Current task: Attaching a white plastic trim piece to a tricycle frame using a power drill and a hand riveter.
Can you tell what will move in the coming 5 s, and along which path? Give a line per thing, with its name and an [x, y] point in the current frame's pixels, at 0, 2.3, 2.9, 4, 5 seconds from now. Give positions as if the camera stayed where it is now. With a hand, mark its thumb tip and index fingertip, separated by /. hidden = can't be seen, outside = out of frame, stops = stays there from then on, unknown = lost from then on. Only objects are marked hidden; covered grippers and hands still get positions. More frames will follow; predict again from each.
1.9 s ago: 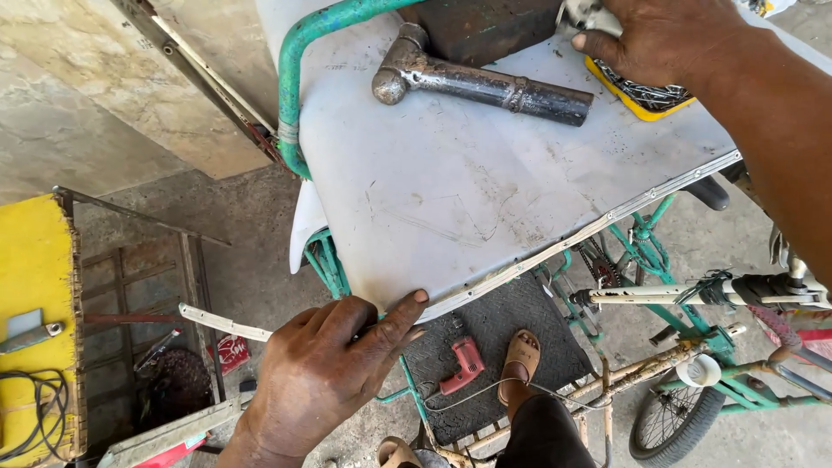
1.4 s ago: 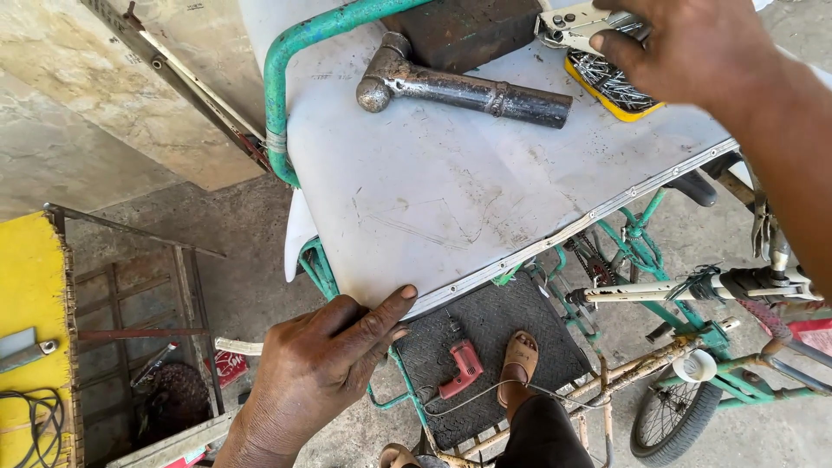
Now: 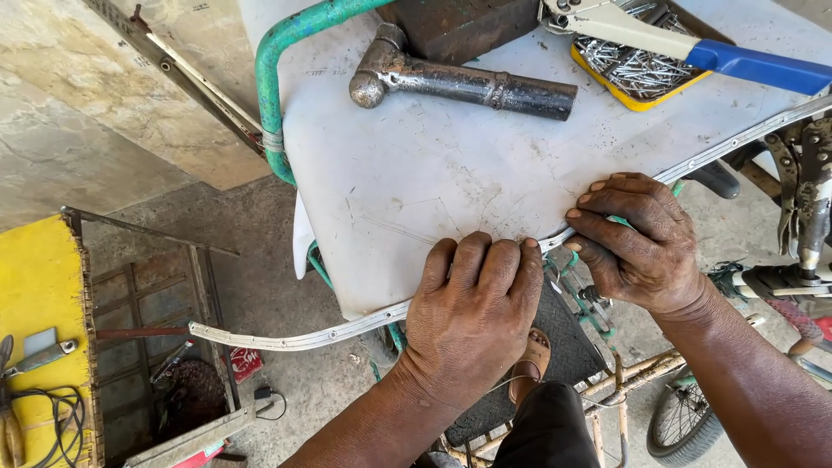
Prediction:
long white plastic trim strip: [549, 243] hidden [544, 236] [509, 269] [468, 303]
right hand: [569, 244]/[570, 219] [691, 32]/[670, 30] [683, 61]/[683, 49] [568, 242]/[575, 235] [479, 291]/[473, 219]

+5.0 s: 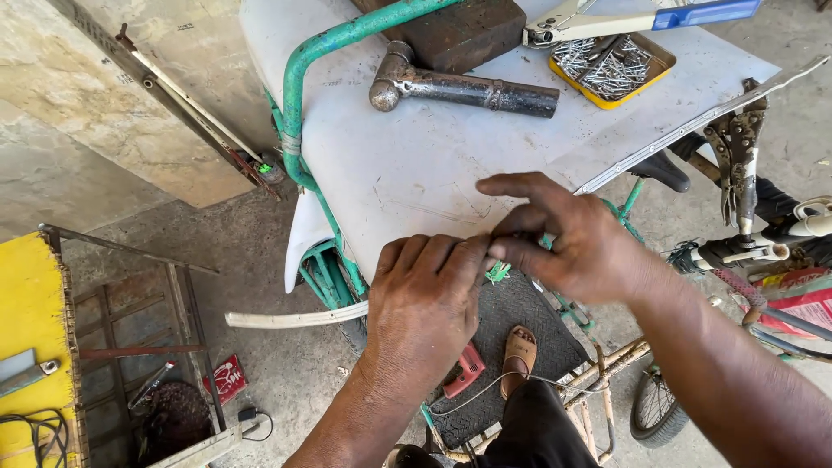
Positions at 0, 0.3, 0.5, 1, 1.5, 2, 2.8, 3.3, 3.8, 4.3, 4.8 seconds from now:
metal ball-peen hammer: [452, 88] [449, 85] [439, 82] [665, 196] [610, 228] [595, 297] [570, 273] [528, 112] stops
long white plastic trim strip: [491, 250] [497, 239] [495, 240] [497, 242] [490, 246] [484, 251] [493, 252] [497, 244] [502, 255] [504, 247] [542, 216]
small silver rivet: hidden [434, 265] [432, 271] [435, 269] [435, 270] [432, 274] [431, 275] [433, 271] [497, 306] [538, 260] [570, 225]
left hand: [481, 259]/[483, 236] [419, 281]/[419, 267] [414, 293]/[418, 269] [413, 292]/[419, 266] [420, 292]/[421, 266] [415, 297]/[418, 273] [417, 300]/[417, 276] [416, 292]/[421, 272] [480, 310]/[471, 308] [560, 334]/[528, 321] [508, 240]/[520, 230]
right hand: [497, 243]/[490, 185] [474, 117]/[484, 74] [449, 106]/[466, 74] [651, 208]/[652, 181] [600, 246]/[613, 215] [603, 289]/[591, 287] [568, 267]/[571, 260] [500, 136]/[488, 92] [533, 300]/[521, 280] [549, 335]/[551, 319] [595, 234]/[573, 223]

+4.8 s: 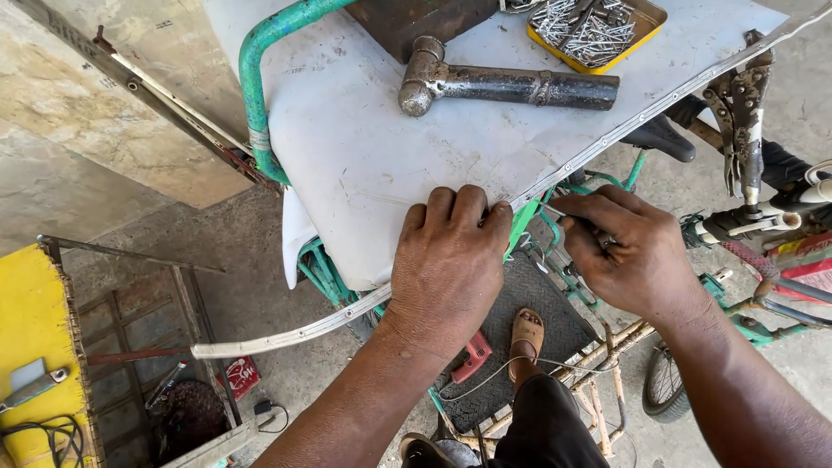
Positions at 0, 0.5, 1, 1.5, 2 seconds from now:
small silver rivet: [551, 209] [544, 206] [544, 198] [537, 206] [534, 204]
left hand: [482, 231]/[494, 219] [481, 234]/[496, 214] [483, 234]/[496, 213] [479, 220]/[489, 217] [486, 236]/[492, 239]
right hand: [578, 218]/[553, 208] [564, 207]/[546, 196] [573, 198]/[550, 193] [547, 212]/[548, 209] [551, 203]/[545, 198]

